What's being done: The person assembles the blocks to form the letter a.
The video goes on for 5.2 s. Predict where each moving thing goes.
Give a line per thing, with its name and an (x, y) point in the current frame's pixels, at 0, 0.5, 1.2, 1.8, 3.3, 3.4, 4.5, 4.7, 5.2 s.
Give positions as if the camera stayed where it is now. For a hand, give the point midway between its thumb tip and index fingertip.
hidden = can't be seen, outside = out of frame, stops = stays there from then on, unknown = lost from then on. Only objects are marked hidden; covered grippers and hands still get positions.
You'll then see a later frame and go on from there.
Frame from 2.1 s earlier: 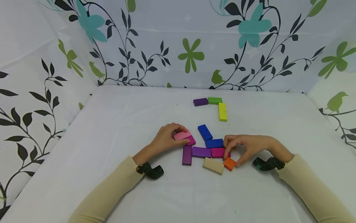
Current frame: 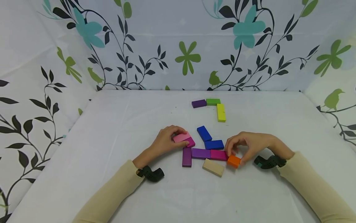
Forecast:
small orange block: (234, 162) (229, 150) (223, 133) (223, 127) stops
left hand: (184, 138) (184, 138) (183, 138) (184, 138) (183, 139) (184, 139) (195, 133) (198, 131) (204, 133)
right hand: (231, 159) (228, 149) (222, 134) (222, 128) (220, 125) (221, 125) (220, 120) stops

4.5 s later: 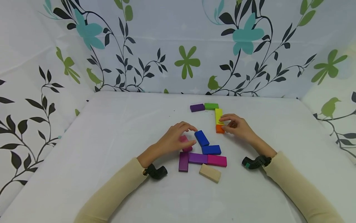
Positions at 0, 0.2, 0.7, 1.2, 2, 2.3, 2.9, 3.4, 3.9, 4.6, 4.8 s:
blue rectangular block: (202, 138) (202, 138) (202, 138) (203, 139) (204, 136) (206, 133) (210, 127) stops
left hand: (193, 137) (196, 135) (202, 137) (199, 137) (199, 135) (201, 132) (205, 127) stops

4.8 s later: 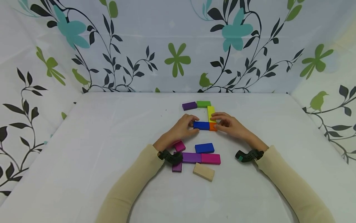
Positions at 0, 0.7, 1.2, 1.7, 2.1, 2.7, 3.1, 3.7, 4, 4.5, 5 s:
blue rectangular block: (205, 148) (205, 148) (205, 148) (205, 148) (205, 148) (205, 147) (205, 147) (203, 146) (204, 146) (202, 143) (195, 140)
left hand: (195, 125) (193, 126) (192, 131) (198, 143) (198, 148) (199, 147) (198, 145) (200, 147) (199, 147) (197, 144) (191, 141)

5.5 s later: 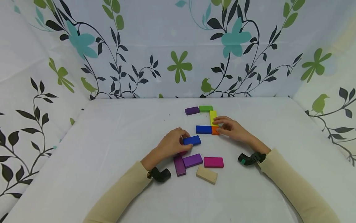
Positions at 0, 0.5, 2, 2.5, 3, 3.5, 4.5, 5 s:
blue rectangular block: (192, 141) (187, 137) (187, 130) stops
left hand: (188, 142) (184, 139) (182, 132) (182, 132) (181, 132) (175, 137) (166, 147) (167, 144)

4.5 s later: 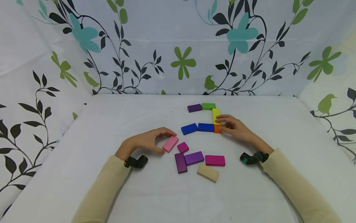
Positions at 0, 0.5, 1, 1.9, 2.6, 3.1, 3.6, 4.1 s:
light pink rectangular block: (170, 144) (172, 143) (173, 138) (178, 137) (180, 141) (180, 142) (181, 142) (182, 145)
left hand: (168, 144) (169, 142) (170, 138) (175, 138) (177, 143) (177, 143) (178, 142) (179, 140)

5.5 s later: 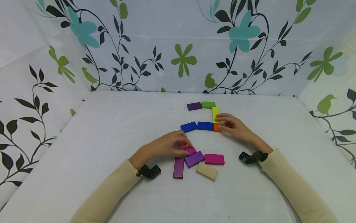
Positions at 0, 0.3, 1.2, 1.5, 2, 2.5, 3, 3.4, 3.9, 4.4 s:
small magenta block: (190, 151) (192, 149) (195, 147) stops
left hand: (187, 151) (188, 149) (189, 148) (188, 156) (189, 160) (187, 157) (189, 154) (189, 154) (190, 155) (191, 149)

